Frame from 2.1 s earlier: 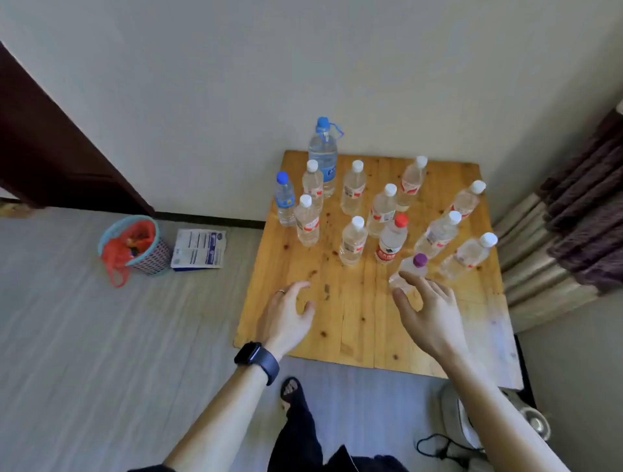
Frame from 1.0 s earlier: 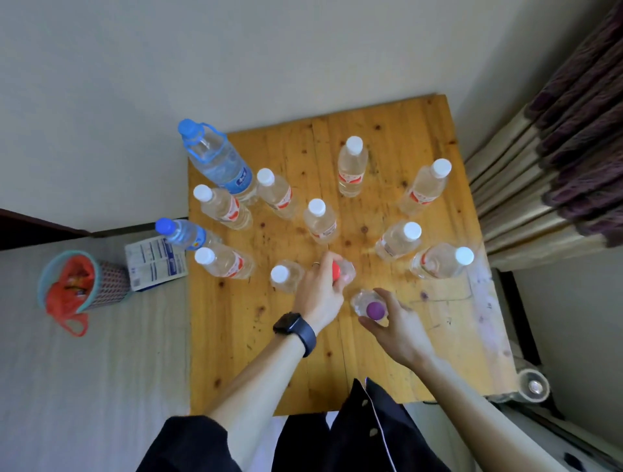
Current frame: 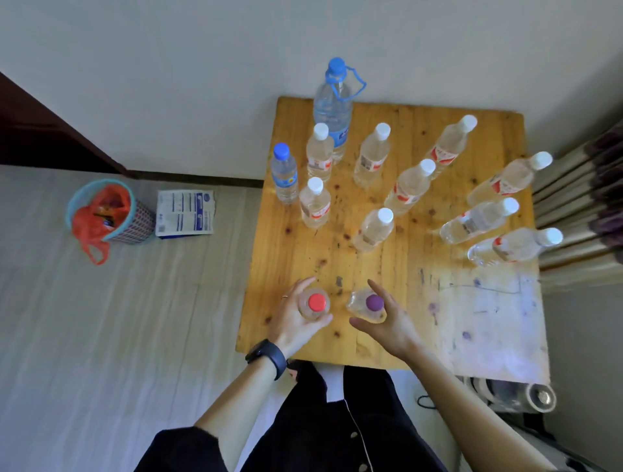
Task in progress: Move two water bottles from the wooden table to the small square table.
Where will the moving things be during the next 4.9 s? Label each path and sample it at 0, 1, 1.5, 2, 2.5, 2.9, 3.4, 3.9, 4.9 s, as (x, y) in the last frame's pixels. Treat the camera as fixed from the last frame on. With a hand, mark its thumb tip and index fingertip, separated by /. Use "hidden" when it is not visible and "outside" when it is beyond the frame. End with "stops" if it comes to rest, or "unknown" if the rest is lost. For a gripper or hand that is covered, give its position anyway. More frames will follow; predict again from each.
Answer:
red-capped water bottle: (313, 303) (385, 399) outside hidden hidden hidden hidden hidden hidden
purple-capped clear bottle: (366, 305) outside outside hidden hidden hidden hidden hidden hidden
left hand: (334, 317)/(317, 279) (398, 405)/(393, 368) outside unknown
right hand: (352, 321)/(368, 281) outside outside unknown

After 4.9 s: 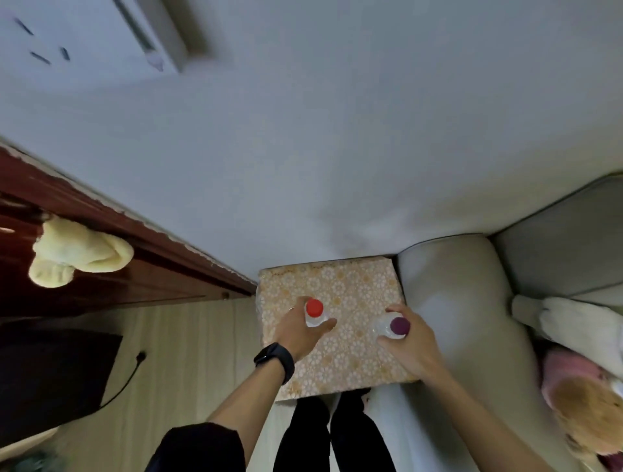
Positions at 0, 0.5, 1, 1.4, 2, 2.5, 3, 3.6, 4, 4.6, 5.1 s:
red-capped water bottle: (314, 313) (328, 312) (337, 301) (366, 259) (369, 256) (365, 256) (367, 254) (369, 257) (369, 257) hidden hidden
purple-capped clear bottle: (390, 326) (387, 322) (388, 315) (392, 266) (393, 257) (390, 252) (393, 253) (392, 255) (392, 255) hidden hidden
left hand: (337, 318)/(314, 300) (342, 326)/(321, 295) (350, 311)/(328, 288) (375, 268)/(359, 252) (376, 269)/(360, 252) (373, 269)/(355, 250) (370, 266)/(355, 245) (334, 292)/(321, 279) (110, 432)/(78, 411) unknown
right hand: (376, 342)/(384, 312) (371, 335)/(393, 304) (374, 320)/(390, 305) (379, 273)/(395, 262) (382, 261)/(390, 259) (379, 258)/(386, 250) (378, 257)/(387, 253) (368, 291)/(367, 284) (129, 396)/(122, 395) unknown

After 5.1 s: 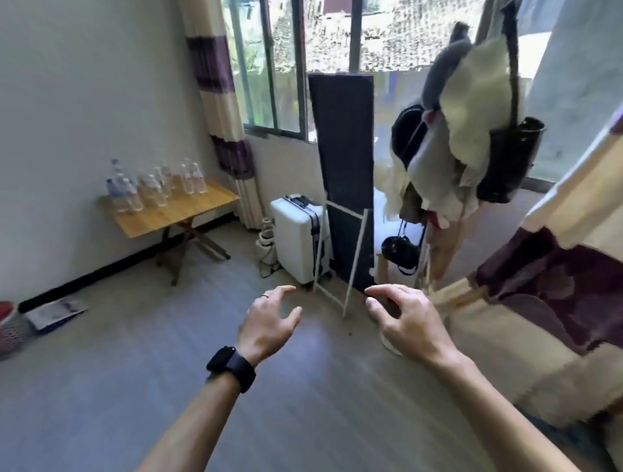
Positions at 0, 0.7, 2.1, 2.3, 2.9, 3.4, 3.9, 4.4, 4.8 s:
white-capped water bottle: hidden (155, 190) (155, 190) (155, 190) (154, 190) (157, 195) (163, 197) (168, 202) (168, 203)
white-capped water bottle: hidden (185, 179) (185, 179) (185, 179) (185, 179) (183, 180) (176, 190) stops
left hand: (299, 308)/(293, 288) (181, 218)/(174, 211) (161, 163)/(156, 162) (155, 164)/(151, 163) (153, 169)/(145, 172) (155, 175)/(150, 176) (159, 175)/(157, 177) (164, 178)/(159, 182) (164, 182)/(162, 184)
right hand: (367, 302)/(365, 294) (233, 199)/(231, 195) (188, 151)/(188, 151) (184, 152)/(184, 151) (178, 164)/(179, 160) (177, 169)/(180, 168) (168, 178)/(171, 178) (166, 183)/(171, 181) (167, 184)/(173, 181)

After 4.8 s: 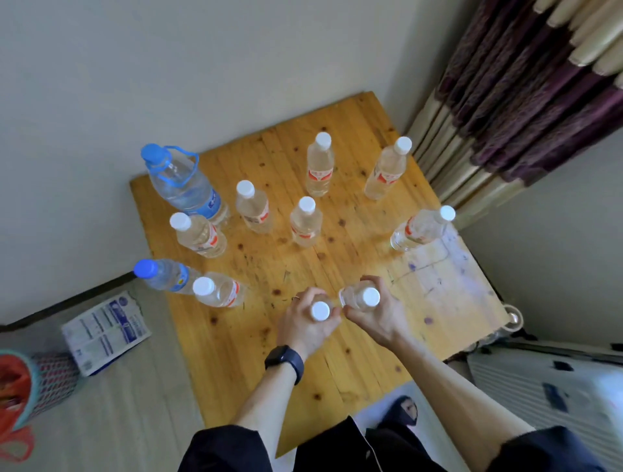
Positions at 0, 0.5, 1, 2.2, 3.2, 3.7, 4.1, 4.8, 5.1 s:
white-capped water bottle: (320, 309) (392, 362) outside hidden hidden hidden hidden hidden hidden
white-capped water bottle: (358, 297) (489, 424) outside hidden hidden hidden hidden hidden hidden
left hand: (339, 309)/(326, 298) (424, 381)/(415, 370) outside unknown
right hand: (343, 310)/(360, 281) (489, 432)/(513, 422) outside unknown

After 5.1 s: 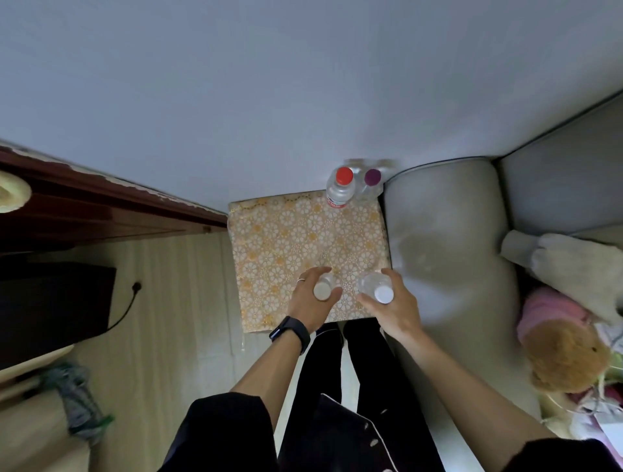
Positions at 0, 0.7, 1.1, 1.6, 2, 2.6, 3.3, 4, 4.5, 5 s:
white-capped water bottle: (324, 287) (324, 279) (348, 224) (341, 212) (346, 212) (347, 216) (347, 216) hidden hidden hidden
white-capped water bottle: (376, 287) (384, 279) (386, 220) (373, 208) (378, 207) (378, 211) (378, 211) hidden hidden hidden
left hand: (342, 286)/(332, 269) (340, 287)/(317, 271) (364, 233)/(341, 217) (353, 227)/(331, 202) (359, 225)/(336, 204) (341, 247)/(325, 223) (190, 415)/(188, 381) outside unknown
right hand: (355, 294)/(380, 271) (366, 286)/(382, 273) (368, 227)/(382, 214) (360, 214)/(367, 204) (364, 213)/(373, 202) (390, 256)/(388, 229) (225, 405)/(221, 378) outside unknown

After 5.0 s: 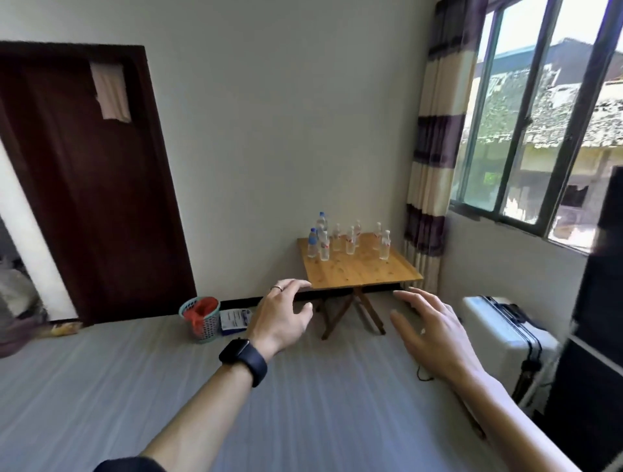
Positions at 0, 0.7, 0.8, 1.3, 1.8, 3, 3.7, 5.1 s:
white-capped water bottle: (324, 246) (324, 246) (324, 246) (324, 246) (324, 246) (325, 248) (330, 257) (404, 261)
white-capped water bottle: (350, 241) (350, 241) (350, 241) (350, 241) (350, 241) (350, 247) (349, 256) (417, 273)
left hand: (310, 304)/(311, 286) (330, 243)/(329, 236) (333, 243)/(333, 236) (338, 230)/(337, 226) (334, 227)/(332, 224) (327, 235)/(328, 233) (335, 243)/(328, 240) (404, 245)/(406, 247)
right hand: (392, 316)/(394, 293) (365, 240)/(367, 232) (365, 237)/(367, 230) (364, 224)/(365, 221) (356, 220)/(357, 219) (351, 233)/(352, 232) (343, 240)/(349, 239) (407, 251)/(415, 253)

